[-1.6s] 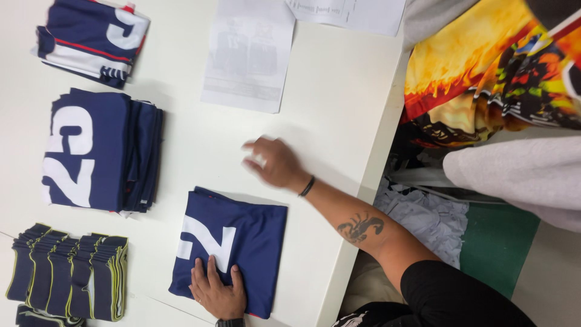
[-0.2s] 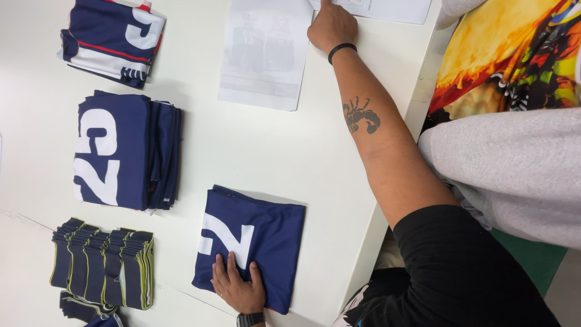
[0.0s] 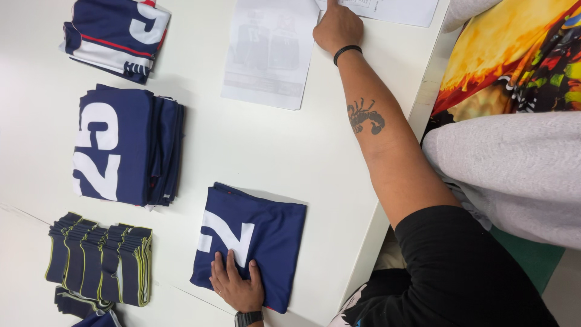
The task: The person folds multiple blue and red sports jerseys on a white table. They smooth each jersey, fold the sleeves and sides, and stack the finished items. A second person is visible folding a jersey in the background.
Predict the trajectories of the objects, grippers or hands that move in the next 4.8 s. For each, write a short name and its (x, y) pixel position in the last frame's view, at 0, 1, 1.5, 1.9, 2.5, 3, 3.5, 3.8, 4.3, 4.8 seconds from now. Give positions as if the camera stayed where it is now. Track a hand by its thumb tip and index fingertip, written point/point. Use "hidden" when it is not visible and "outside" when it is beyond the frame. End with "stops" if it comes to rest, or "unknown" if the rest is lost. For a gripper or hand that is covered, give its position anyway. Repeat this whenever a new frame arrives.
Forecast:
folded navy jersey with white number 2: (250, 246) (250, 246) (250, 246) (250, 246) (250, 246) (250, 246) (250, 246) (250, 246) (250, 246) (265, 262)
left hand: (252, 261)/(229, 252) (254, 259)/(231, 250) (257, 246)/(234, 237) (257, 236)/(234, 227) (257, 236)/(234, 228) (257, 234)/(234, 226) (257, 235)/(235, 227) (257, 234)/(235, 226) (258, 235)/(234, 227) (281, 254)/(255, 247)
right hand: (329, 27)/outside (329, 23)/outside (325, 50)/(330, 21) (327, 141)/(331, 117) (326, 143)/(331, 119) (315, 156)/(326, 146) (316, 157)/(328, 144) (316, 156)/(328, 147) (307, 153)/(318, 142) (272, 222)/(272, 201)

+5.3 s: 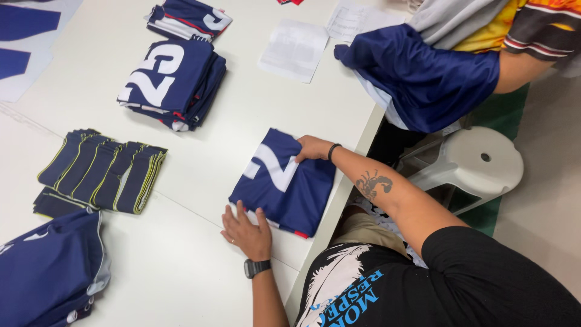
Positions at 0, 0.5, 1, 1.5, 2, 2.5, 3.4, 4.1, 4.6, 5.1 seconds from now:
folded navy jersey with white number 2: (285, 182) (285, 132) (281, 127) (282, 127) (282, 131) (281, 132) (285, 128) stops
left hand: (261, 211)/(241, 202) (240, 161)/(225, 156) (229, 161)/(212, 160) (226, 161)/(211, 162) stops
right hand: (295, 162)/(290, 155) (297, 120)/(299, 116) (288, 125)/(290, 119) (287, 127)/(289, 120) (288, 128)/(286, 121) (288, 127)/(285, 121) (308, 50)/(318, 42) (308, 44)/(318, 53) (294, 78)/(297, 71) (282, 115)/(284, 112)

